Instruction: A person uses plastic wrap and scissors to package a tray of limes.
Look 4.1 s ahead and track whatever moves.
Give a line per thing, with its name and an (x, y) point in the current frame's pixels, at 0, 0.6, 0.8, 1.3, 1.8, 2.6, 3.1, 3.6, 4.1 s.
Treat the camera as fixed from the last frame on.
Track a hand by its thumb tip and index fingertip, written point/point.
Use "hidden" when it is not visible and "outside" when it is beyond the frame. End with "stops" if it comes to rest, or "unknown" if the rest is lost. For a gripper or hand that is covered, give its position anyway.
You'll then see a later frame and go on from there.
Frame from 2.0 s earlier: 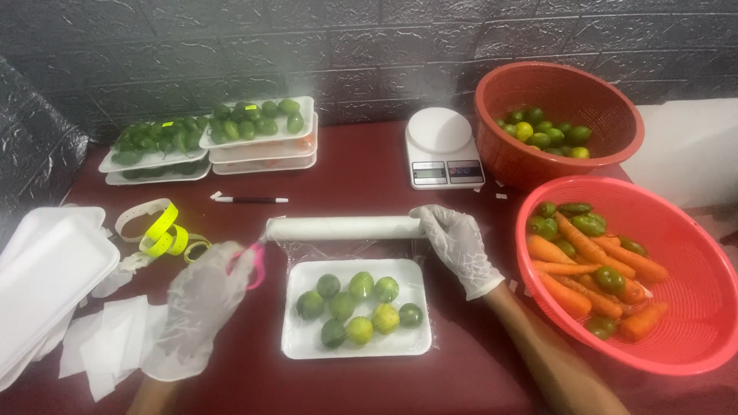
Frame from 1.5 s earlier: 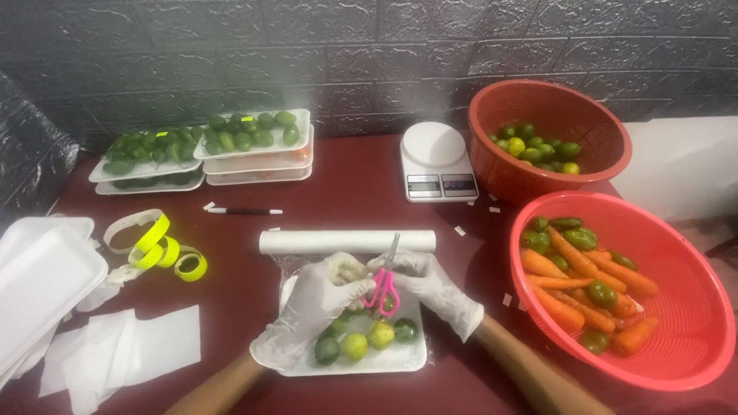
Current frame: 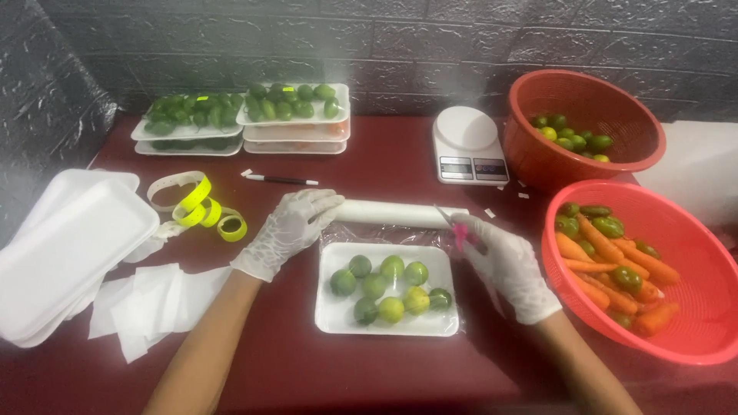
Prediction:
pink-handled scissors: (458, 229) (514, 236) (495, 226) (486, 232) (471, 229) (449, 227) (436, 222) (419, 221) (407, 218)
right hand: (458, 248)/(454, 223) (506, 251)/(493, 233) (496, 241)/(476, 228) (494, 241)/(477, 230) (468, 238)/(462, 226) (465, 258)/(442, 216) (432, 235)/(427, 216) (420, 229)/(408, 217) (413, 230)/(407, 222)

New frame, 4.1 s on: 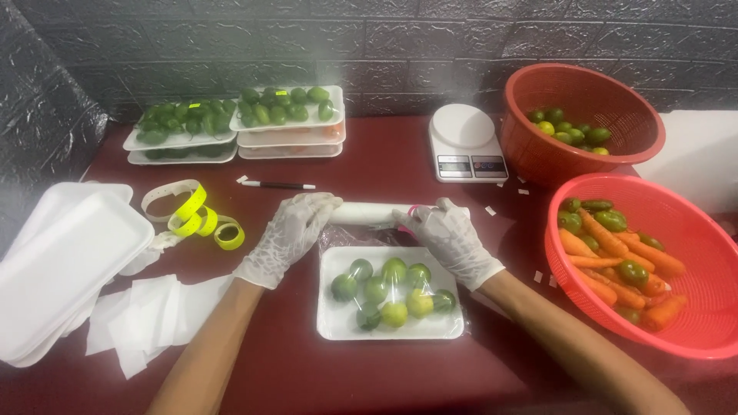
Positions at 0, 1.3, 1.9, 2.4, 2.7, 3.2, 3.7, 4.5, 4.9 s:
roll of plastic wrap: (389, 214) (386, 214) (385, 212) (386, 212) (387, 213) (382, 212) (381, 212) (379, 197) (388, 205)
pink-handled scissors: (407, 220) (370, 218) (351, 216) (336, 216) (323, 212) (356, 209) (317, 211) (479, 220) (484, 196)
left hand: (336, 210)/(338, 201) (321, 201)/(333, 201) (317, 201)/(334, 201) (314, 198)/(333, 199) (310, 196)/(335, 195) (291, 184)/(328, 182) (278, 179)/(324, 182) (327, 206)/(322, 190) (346, 224)/(347, 216)
right hand: (414, 232)/(407, 225) (387, 229)/(376, 215) (370, 225)/(355, 211) (361, 231)/(343, 213) (349, 225)/(335, 209) (369, 220)/(347, 198) (343, 226)/(334, 211) (476, 244)/(476, 231) (425, 233)/(444, 242)

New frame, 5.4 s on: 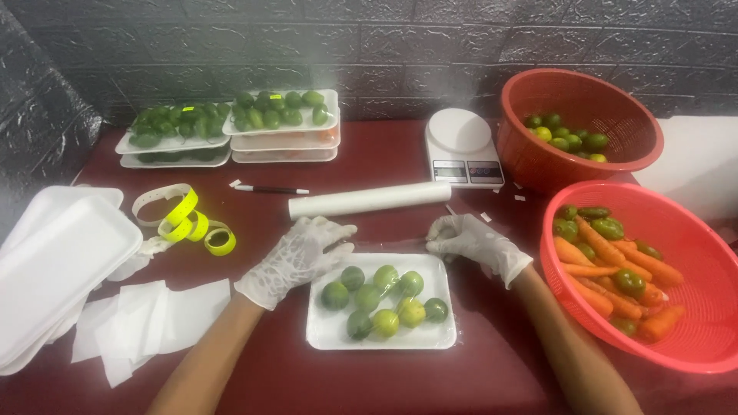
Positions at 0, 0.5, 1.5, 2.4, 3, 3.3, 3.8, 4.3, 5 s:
left hand: (349, 253)/(354, 236) (345, 242)/(349, 236) (360, 245)/(363, 256) (372, 267)/(372, 252) (375, 267)/(376, 250) (371, 255)/(370, 250) (375, 251)/(376, 245) (375, 254)/(374, 251) (377, 253)/(376, 254)
right hand: (427, 249)/(429, 243) (424, 222)/(418, 240) (412, 232)/(408, 247) (395, 255)/(398, 258) (397, 244)/(404, 254) (393, 263)/(402, 260) (397, 263)/(403, 262) (396, 264)/(403, 265) (409, 268)/(408, 261)

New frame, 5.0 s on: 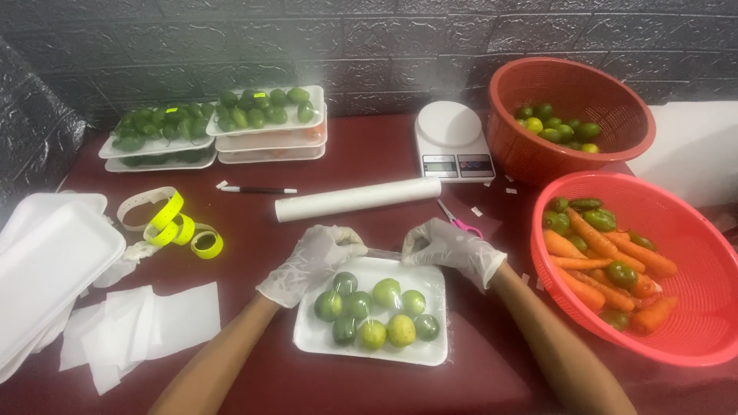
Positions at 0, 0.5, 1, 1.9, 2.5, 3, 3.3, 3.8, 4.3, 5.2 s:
white foam tray of limes: (371, 310) (371, 311) (373, 313) (369, 315) (361, 317) (358, 317) (357, 332) (357, 331) stops
left hand: (365, 251)/(365, 252) (361, 251)/(360, 252) (358, 254)/(358, 255) (327, 271)/(327, 265) (314, 276)/(318, 272) (361, 270)/(359, 270) (350, 284)/(349, 283) (357, 287)/(359, 282) (360, 284)/(362, 280) (357, 278)/(355, 273)
right hand: (398, 265)/(398, 258) (395, 260)/(403, 257) (404, 256)/(409, 254) (398, 262)/(401, 252) (402, 258)/(403, 246) (399, 248)/(400, 232) (389, 256)/(389, 233) (400, 270)/(397, 248) (398, 274)/(393, 248) (402, 276)/(399, 254)

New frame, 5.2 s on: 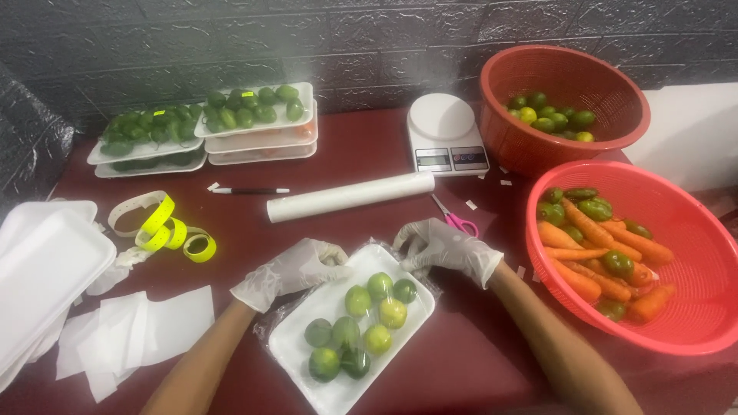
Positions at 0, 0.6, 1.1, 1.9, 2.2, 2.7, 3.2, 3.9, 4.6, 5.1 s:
white foam tray of limes: (351, 324) (337, 309) (346, 320) (325, 302) stops
left hand: (351, 276)/(349, 271) (317, 262)/(306, 272) (296, 237)/(271, 271) (326, 257)/(325, 252) (327, 252)/(327, 253) (323, 253)/(326, 254) (328, 252)/(330, 249) (335, 249)/(339, 259) (345, 259)/(346, 248) (343, 260)/(343, 240)
right hand: (396, 273)/(393, 250) (407, 218)/(411, 214) (383, 295)/(389, 299) (388, 268)/(388, 252) (395, 271)/(393, 252) (376, 271)/(383, 254) (391, 263)/(390, 244) (375, 244)/(382, 249) (376, 262)/(377, 256) (371, 235)/(371, 247)

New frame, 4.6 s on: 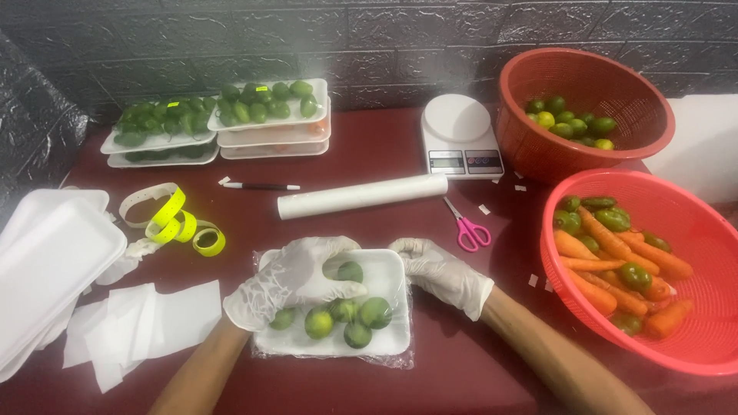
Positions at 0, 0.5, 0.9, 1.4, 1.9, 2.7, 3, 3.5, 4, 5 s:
roll of plastic wrap: (362, 196) (362, 196) (362, 196) (362, 195) (310, 195) stops
white foam tray of limes: (332, 302) (331, 299) (330, 303) (331, 300) (362, 272) (354, 253) stops
left hand: (353, 260)/(354, 249) (351, 262)/(352, 241) (356, 264)/(356, 237) (300, 222)/(301, 193) (269, 209)/(255, 176) (366, 291)/(390, 243) (366, 286)/(377, 239) (368, 282)/(375, 239) (353, 283)/(372, 241) (376, 274)/(366, 232)
right hand: (384, 265)/(386, 259) (381, 238)/(381, 250) (389, 257)/(392, 259) (385, 250)/(387, 254) (408, 226)/(411, 230) (421, 195)/(411, 217) (415, 230)/(402, 245) (417, 237)/(438, 258) (409, 247)/(394, 254) (395, 258)/(409, 240)

